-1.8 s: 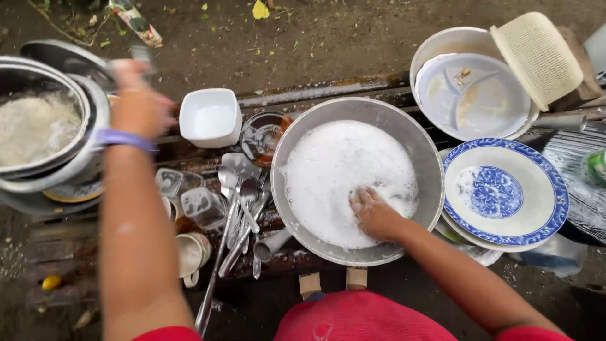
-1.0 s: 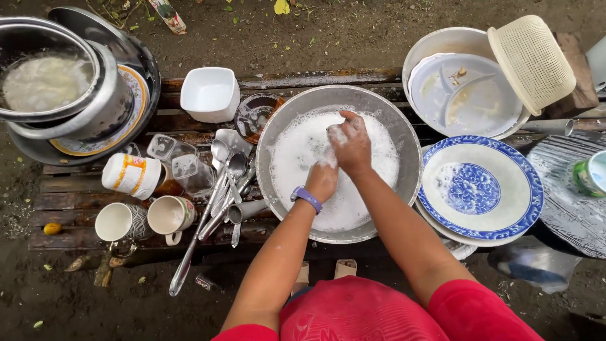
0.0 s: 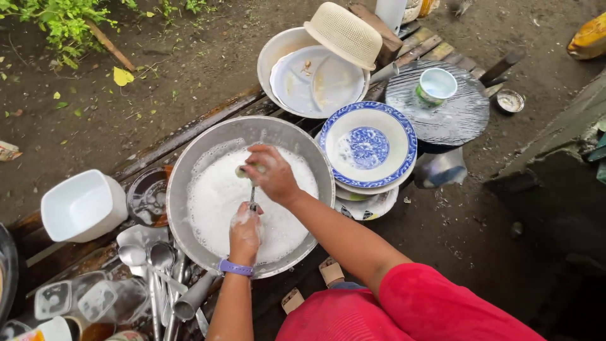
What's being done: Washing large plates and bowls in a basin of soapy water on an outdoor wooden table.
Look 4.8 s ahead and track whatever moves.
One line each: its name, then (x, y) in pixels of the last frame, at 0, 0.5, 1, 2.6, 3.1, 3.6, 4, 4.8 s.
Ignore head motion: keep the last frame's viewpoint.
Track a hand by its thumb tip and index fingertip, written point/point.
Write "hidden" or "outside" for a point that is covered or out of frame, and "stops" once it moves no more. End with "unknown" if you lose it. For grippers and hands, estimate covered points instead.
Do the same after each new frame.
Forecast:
metal spoon: (253, 189) (263, 200) (267, 201) (175, 194) (144, 267) stops
yellow-green sponge: (246, 170) (271, 189) (250, 187) (206, 205) (319, 106) (411, 25) (448, 66) (271, 202)
cream plastic colander: (345, 35) (345, 35) (345, 35) (345, 35) (340, 32) outside (456, 40) (421, 59)
left hand: (256, 214)/(262, 215) (256, 228)/(260, 232) (261, 223)/(264, 225) (168, 186)/(195, 185) (138, 274)/(141, 278) (158, 260)/(150, 258) (246, 157)/(234, 151) (284, 207)/(265, 197)
right hand: (243, 167)/(248, 164) (250, 161)/(259, 173) (244, 165)/(248, 170) (214, 209)/(210, 209) (338, 60)/(344, 45) (420, 25)/(415, 18) (460, 61)/(455, 58) (335, 64)/(347, 49)

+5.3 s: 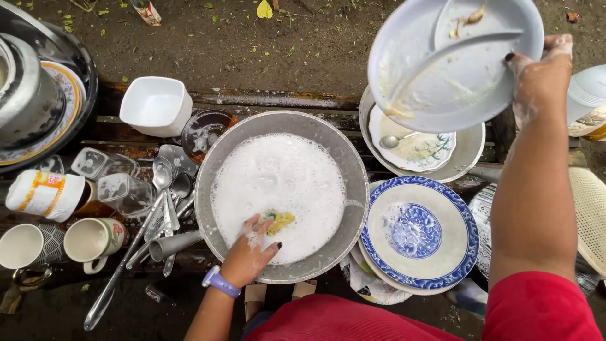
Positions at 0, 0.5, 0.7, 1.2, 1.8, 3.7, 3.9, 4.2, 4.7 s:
yellow-green sponge: (277, 222) (282, 232) (282, 235) (275, 228) hidden (273, 211) (321, 197) (489, 210) (541, 225)
pale gray divided plate: (454, 62) (305, 98) (305, 100) (310, 180) (268, 181) hidden (89, 201) (246, 201) (270, 199)
left hand: (277, 246)/(271, 220) (283, 259)/(280, 232) (279, 266)/(278, 237) (263, 207)/(259, 199) (236, 211)/(238, 215) unknown
right hand: (513, 64)/(533, 50) (338, 111)/(335, 101) (344, 104)/(337, 92) (338, 166)/(345, 154) (334, 158)/(327, 157) (277, 219)/(273, 206) (326, 208)/(327, 195) (525, 207)/(504, 200) (518, 230)/(529, 227)

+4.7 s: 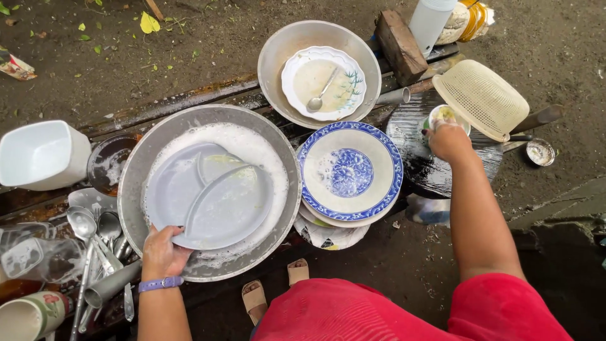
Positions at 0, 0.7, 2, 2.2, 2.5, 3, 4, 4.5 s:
yellow-green sponge: (443, 117) (411, 122) (233, 181) (232, 176) (232, 176) (232, 176) (230, 203) (213, 238)
pale gray divided plate: (210, 196) (215, 193) (212, 198) (208, 198) (212, 197) (201, 199) (189, 201) (190, 200)
small blue soap piece: hidden hidden (239, 205) (239, 205) (243, 217) (359, 124) (390, 131) (390, 131)
left hand: (181, 231)/(173, 217) (188, 230)/(177, 214) (189, 233)/(184, 214) (188, 234)/(186, 221) (190, 232)/(188, 221) (177, 238)/(178, 218) (169, 233)/(149, 213) (177, 235)/(171, 216)
right hand: (428, 129)/(436, 124) (417, 123)/(415, 118) (247, 192)/(242, 180) (250, 207)/(244, 197) (247, 221)/(246, 209) (359, 134)/(361, 128) (243, 218)/(240, 201) (231, 242)/(228, 235)

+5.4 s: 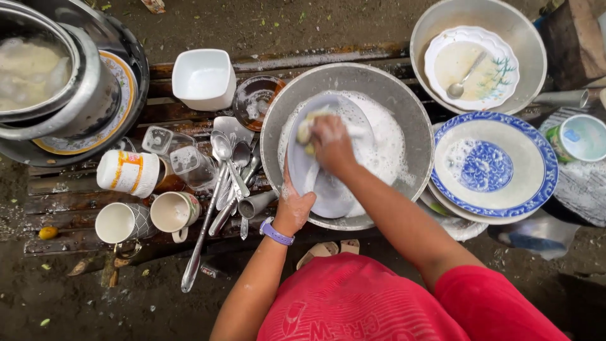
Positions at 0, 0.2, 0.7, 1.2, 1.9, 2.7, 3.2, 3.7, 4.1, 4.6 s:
yellow-green sponge: (311, 130) (322, 114) (340, 119) (347, 129) (301, 141) (354, 95) (290, 142) (348, 110) (329, 172) (312, 143)
pale gray divided plate: (329, 154) (326, 156) (328, 153) (325, 153) (323, 154) (327, 152) (346, 157) (341, 157) (338, 151) (337, 152)
left hand: (311, 193)/(290, 152) (308, 195)/(286, 155) (308, 192)/(288, 151) (306, 190)/(286, 153) (308, 192)/(289, 144) (313, 197)/(295, 148) (315, 190)/(316, 183) (320, 199)/(317, 206) (322, 193)/(319, 202) (325, 197)/(318, 169)
right hand: (312, 134)/(315, 130) (315, 135)/(319, 128) (345, 124)/(350, 118) (351, 132)/(352, 127) (309, 140)/(306, 134) (362, 92)/(366, 90) (286, 140)/(296, 139) (353, 105)/(357, 118) (337, 176)/(336, 171) (312, 150)/(316, 140)

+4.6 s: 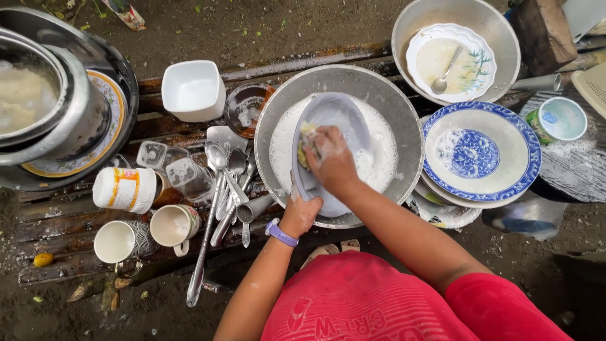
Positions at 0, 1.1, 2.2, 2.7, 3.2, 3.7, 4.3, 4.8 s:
yellow-green sponge: (307, 146) (336, 144) (304, 135) (310, 168) (301, 145) (323, 157) (334, 106) (353, 145)
left hand: (323, 198)/(315, 171) (325, 194)/(299, 163) (322, 193)/(304, 163) (318, 190)/(306, 162) (316, 191)/(305, 170) (312, 195)/(307, 191) (311, 193)/(304, 192) (315, 187)/(303, 173)
right hand: (307, 152)/(310, 143) (344, 155)/(343, 131) (315, 156)/(307, 149) (324, 180)/(317, 175) (306, 158)/(304, 143) (325, 175)/(323, 174) (339, 119)/(339, 110) (360, 151)/(358, 148)

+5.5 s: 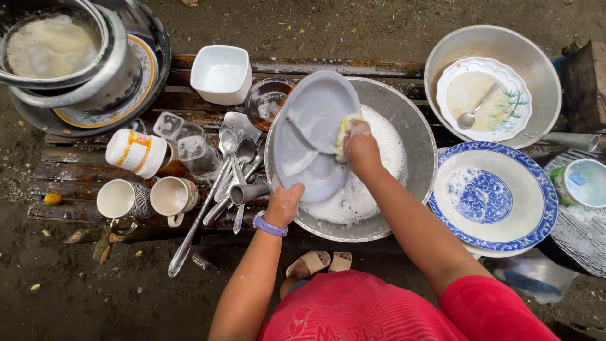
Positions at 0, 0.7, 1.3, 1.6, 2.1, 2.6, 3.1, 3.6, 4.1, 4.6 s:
yellow-green sponge: (347, 133) (353, 137) (306, 171) (376, 134) (323, 119) (335, 110) (382, 150) (352, 143) (377, 150) (341, 97)
pale gray divided plate: (317, 135) (312, 115) (309, 120) (318, 139) (333, 155) (331, 153) (337, 155) (349, 163) (339, 151) (339, 171)
left hand: (300, 187)/(299, 195) (289, 173)/(290, 157) (283, 182)/(291, 163) (290, 191)/(296, 189) (301, 202)/(301, 202) (307, 202)/(305, 206) (307, 210)/(300, 223) (318, 219)/(320, 225) (317, 212)/(321, 219) (306, 211)/(303, 222)
right hand: (349, 132)/(352, 127) (345, 154)/(352, 148) (312, 189)/(310, 182) (374, 154)/(376, 143) (322, 140)/(316, 132) (335, 137)/(333, 125) (379, 171)/(377, 164) (350, 162)/(342, 158) (380, 157)/(388, 148) (339, 117)/(332, 103)

